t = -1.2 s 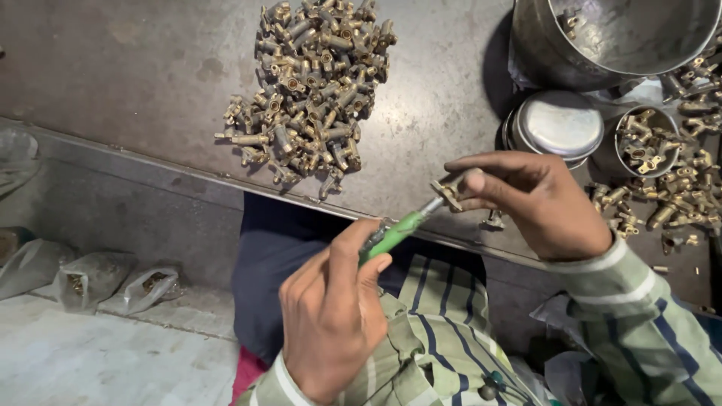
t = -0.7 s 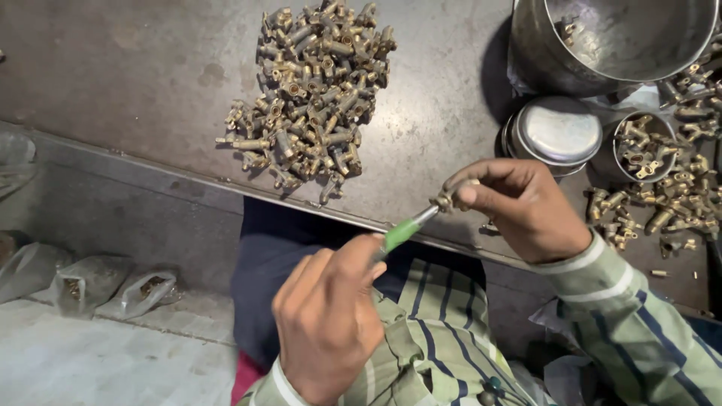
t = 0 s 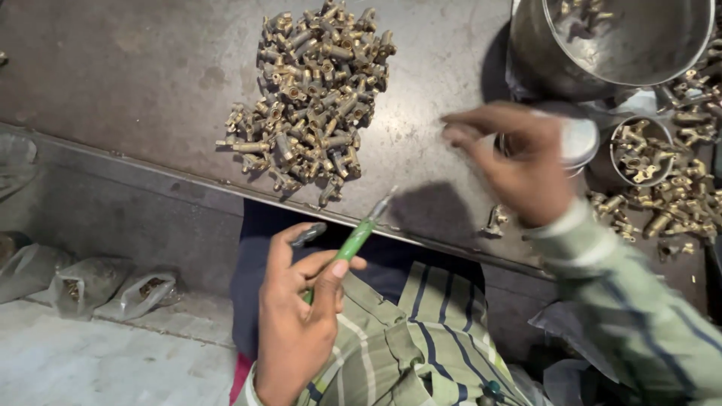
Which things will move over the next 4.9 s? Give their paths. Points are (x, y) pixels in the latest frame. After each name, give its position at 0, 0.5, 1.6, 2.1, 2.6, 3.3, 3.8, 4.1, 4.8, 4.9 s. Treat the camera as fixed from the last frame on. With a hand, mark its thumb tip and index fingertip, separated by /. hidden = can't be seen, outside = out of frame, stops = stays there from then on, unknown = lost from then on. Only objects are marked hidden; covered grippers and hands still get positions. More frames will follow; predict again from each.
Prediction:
green-handled screwdriver tool: (354, 242) (332, 245) (354, 259) (441, 254) (506, 295) (498, 280) (372, 236) (404, 222) (391, 228) (397, 239)
brass valve body: hidden (405, 171) (392, 207) hidden hidden hidden (468, 172) (457, 184) stops
small tapered brass valve plug: hidden hidden hidden (456, 164) (428, 220) (437, 190) (433, 179) hidden hidden hidden
left hand: (341, 259)/(321, 227) (324, 263)/(297, 230) (349, 269)/(328, 242) (404, 262)/(385, 207) (360, 260)/(403, 203) (406, 275)/(425, 208) (350, 254)/(334, 228) (361, 263)/(382, 224) (364, 243)/(357, 215) (371, 253)/(364, 224)
right hand: (453, 136)/(452, 121) (418, 171)/(414, 164) (404, 203)/(396, 188) (455, 225)/(431, 214) (468, 254)/(444, 231) (471, 230)/(444, 212) (489, 161)/(464, 152) (486, 168)/(461, 156) (475, 178)/(458, 167) (474, 183)/(461, 172)

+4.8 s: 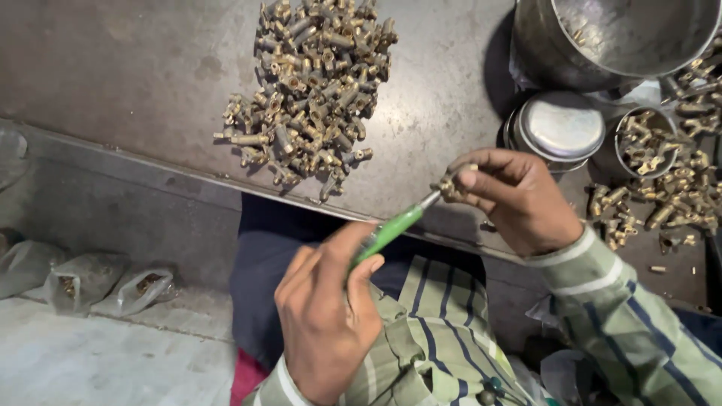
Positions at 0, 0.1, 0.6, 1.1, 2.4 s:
green-handled screwdriver tool: (390, 231) (395, 240) (402, 238) (389, 237) (390, 250)
brass valve body: (453, 184) (457, 184) (460, 183) (465, 181) (474, 205)
left hand: (362, 246)/(356, 218) (369, 255)/(362, 226) (378, 256)/(374, 223) (376, 255)/(364, 215) (373, 266)/(358, 228)
right hand: (474, 178)/(457, 166) (473, 182)/(460, 171) (479, 177)/(467, 165) (479, 176)/(458, 164) (533, 195)/(492, 192)

